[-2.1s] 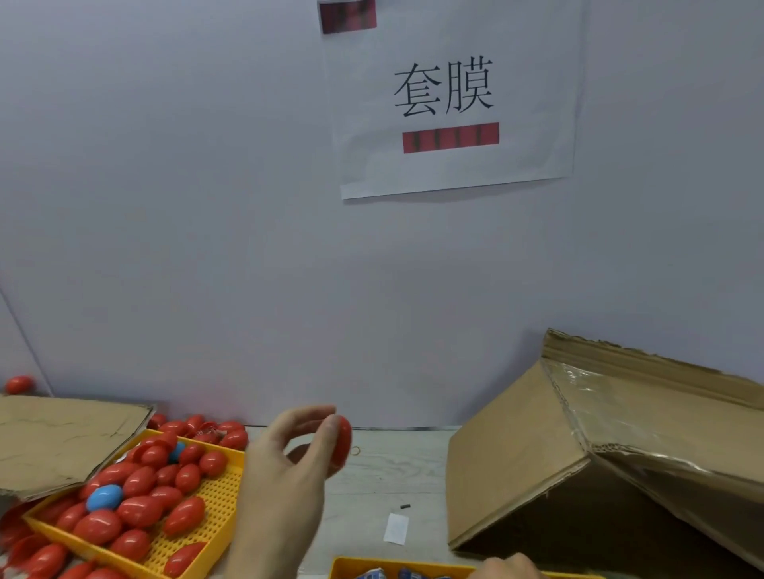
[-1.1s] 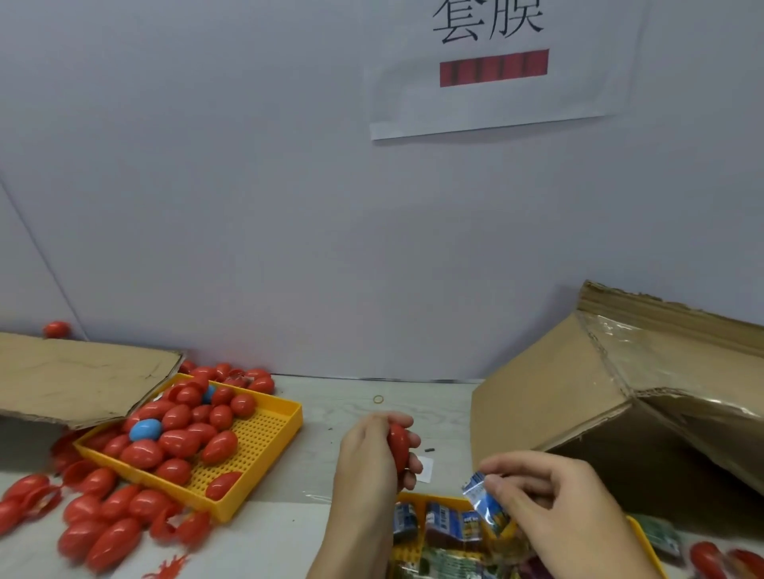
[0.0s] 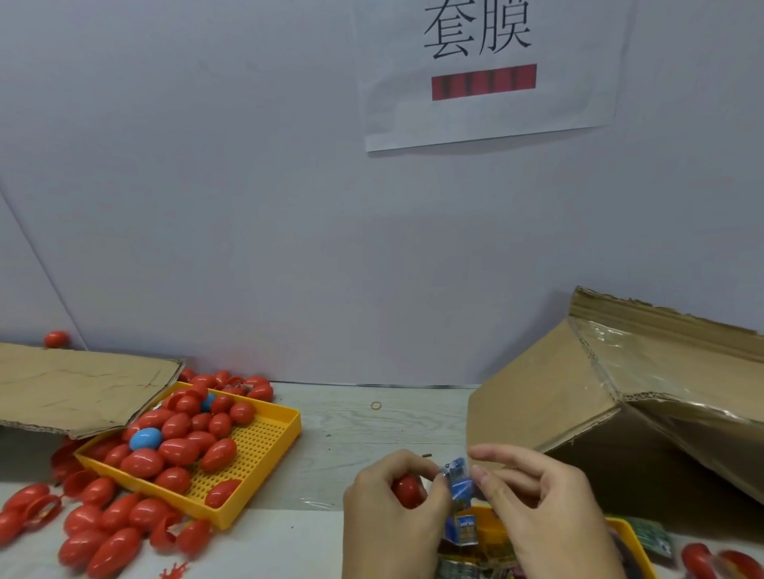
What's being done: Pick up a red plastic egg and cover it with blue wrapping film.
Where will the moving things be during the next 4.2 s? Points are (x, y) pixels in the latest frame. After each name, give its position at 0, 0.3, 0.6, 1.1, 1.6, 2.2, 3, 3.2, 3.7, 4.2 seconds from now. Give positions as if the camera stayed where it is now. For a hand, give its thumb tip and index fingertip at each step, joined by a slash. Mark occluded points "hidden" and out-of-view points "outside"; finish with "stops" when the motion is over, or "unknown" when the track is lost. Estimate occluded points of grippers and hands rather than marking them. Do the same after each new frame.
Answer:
red plastic egg: (408, 489) (405, 490) (403, 492) (408, 492) (412, 490) (419, 497) (409, 490) (408, 489) (412, 464) (414, 443)
blue wrapping film: (458, 481) (454, 482) (459, 482) (463, 483) (462, 491) (466, 491) (453, 479) (454, 480) (481, 470) (479, 471)
left hand: (450, 476)/(454, 483) (450, 480)/(446, 493) (450, 474)/(446, 488) (455, 485)/(450, 480) (450, 478)/(458, 454) (473, 493)/(464, 458) (445, 472)/(454, 460) (444, 471)/(456, 459) (423, 483)/(428, 444) (452, 458)/(423, 426)
right hand: (466, 480)/(462, 453) (451, 496)/(451, 459) (464, 486)/(465, 450) (470, 483)/(465, 437) (467, 479)/(467, 435) (470, 480)/(475, 428) (452, 492)/(463, 438) (452, 494)/(463, 437) (480, 463)/(491, 427) (479, 463)/(491, 429)

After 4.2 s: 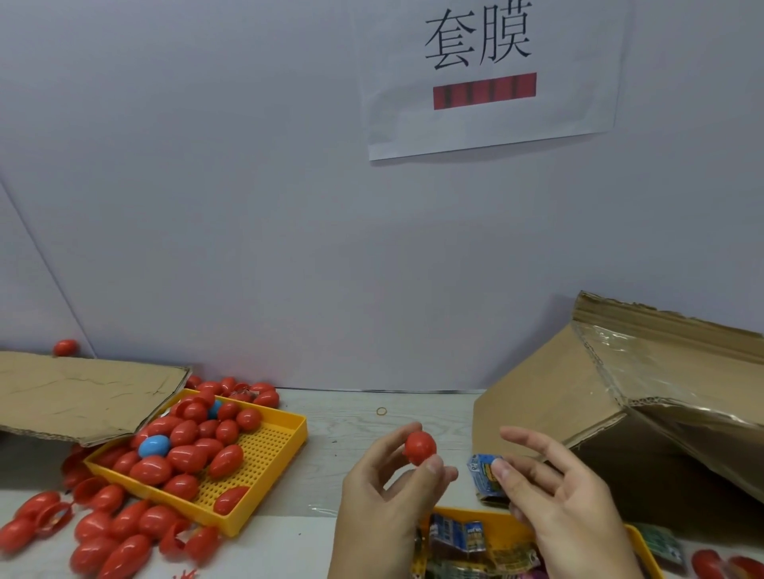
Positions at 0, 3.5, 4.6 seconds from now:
red plastic egg: (420, 449) (453, 480) (451, 487)
left hand: (459, 464)/(429, 432) (484, 495)/(463, 475) (488, 496)/(470, 471)
right hand: (485, 469)/(497, 435) (474, 477)/(487, 441) (473, 487)/(477, 457)

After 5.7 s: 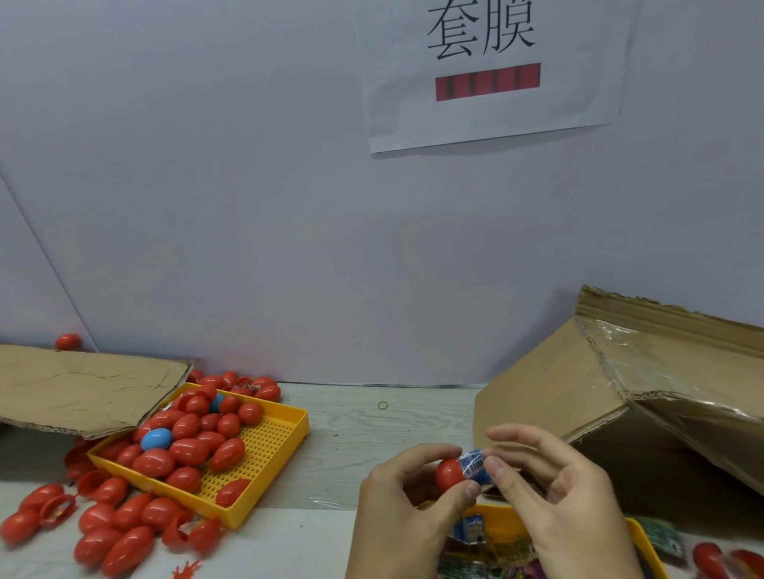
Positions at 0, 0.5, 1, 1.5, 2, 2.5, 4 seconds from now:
red plastic egg: (452, 475) (456, 477) (463, 483) (462, 486) (441, 467) (456, 469) (465, 457)
blue wrapping film: (475, 467) (482, 467) (483, 468) (477, 474) (455, 449) (467, 451) (460, 467)
left hand: (482, 494)/(470, 457) (490, 495)/(471, 463) (507, 508)/(474, 472) (501, 511)/(476, 471) (468, 476)/(454, 452) (480, 470)/(465, 456) (458, 443)/(486, 454)
right hand: (480, 475)/(479, 441) (482, 466)/(484, 434) (483, 475)/(489, 432) (475, 481)/(481, 438) (462, 498)/(460, 437) (451, 522)/(461, 417) (449, 508)/(462, 426)

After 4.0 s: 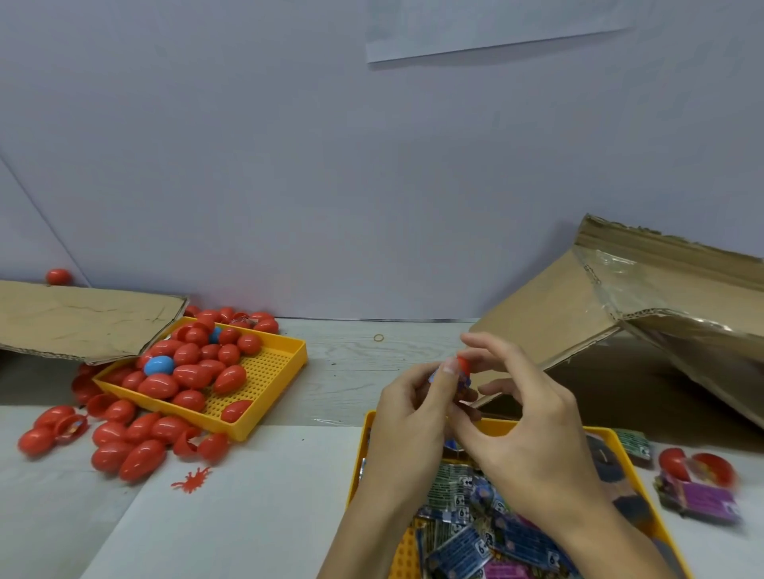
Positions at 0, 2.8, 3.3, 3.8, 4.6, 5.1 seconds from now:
red plastic egg: (458, 372) (467, 374) (470, 376) (474, 377) (581, 231) hidden
blue wrapping film: (454, 381) (466, 373) (469, 374) (473, 375) (581, 231) hidden

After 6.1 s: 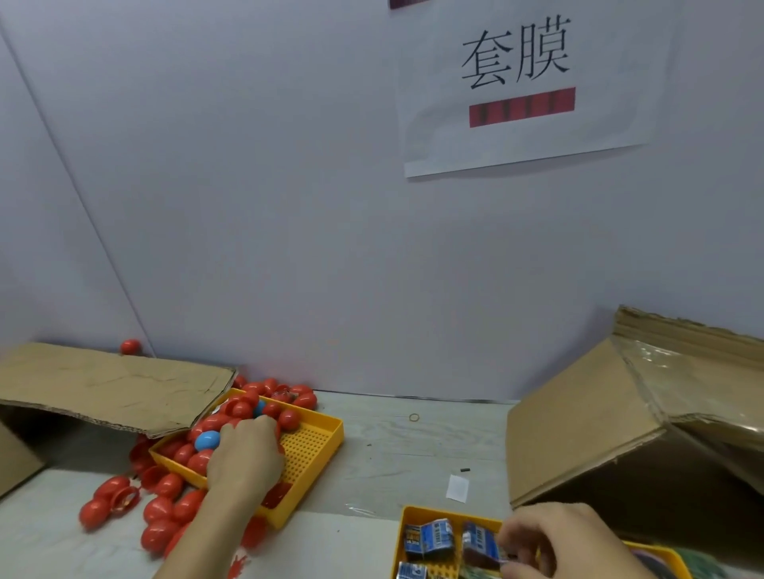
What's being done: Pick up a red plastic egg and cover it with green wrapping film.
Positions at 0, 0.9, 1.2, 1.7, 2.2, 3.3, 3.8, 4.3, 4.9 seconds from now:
red plastic egg: (290, 456) (433, 464) (401, 469) (407, 473) (406, 462) (407, 460) (420, 461) (405, 469) (389, 464)
left hand: (277, 438)/(280, 434) (418, 442)/(447, 449) (407, 439)/(423, 466) (413, 465)/(418, 446) (403, 449)/(436, 431) (398, 435)/(421, 443) (418, 450)/(425, 424) (398, 452)/(419, 436) (374, 438)/(410, 446)
right hand: (479, 536)/(482, 542) (547, 548)/(534, 556) (538, 572)/(519, 552) outside (534, 556)/(535, 566) (533, 543)/(528, 548) (533, 545)/(526, 546) (532, 545)/(526, 554) outside

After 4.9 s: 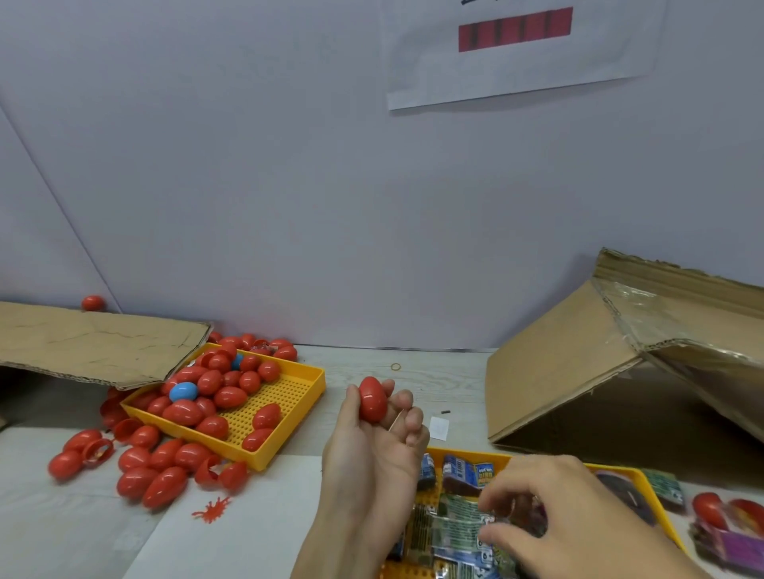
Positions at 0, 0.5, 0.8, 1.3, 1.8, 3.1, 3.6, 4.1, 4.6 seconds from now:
red plastic egg: (372, 400) (383, 400) (385, 398) (422, 435) (441, 467) (437, 445) (438, 444) (441, 447) (430, 431)
green wrapping film: hidden hidden hidden (492, 434) (512, 429) (492, 450) (487, 451) (494, 447) (514, 423)
pink-purple wrapping film: hidden hidden (465, 487) (489, 455) (491, 520) (475, 517) stops
left hand: (357, 377)/(393, 384) (380, 376)/(400, 387) (391, 378)/(404, 387) (478, 419)/(465, 427) (500, 490)/(478, 476) (496, 435)/(487, 441) (484, 434)/(487, 431) (482, 438)/(491, 441) (496, 421)/(483, 410)
right hand: (459, 527)/(461, 510) (440, 522)/(442, 518) (469, 482)/(465, 495) (494, 455)/(491, 454) (520, 430)/(516, 435) (494, 437)/(493, 445) (501, 443)/(475, 436) (506, 437)/(482, 430) (522, 418)/(502, 411)

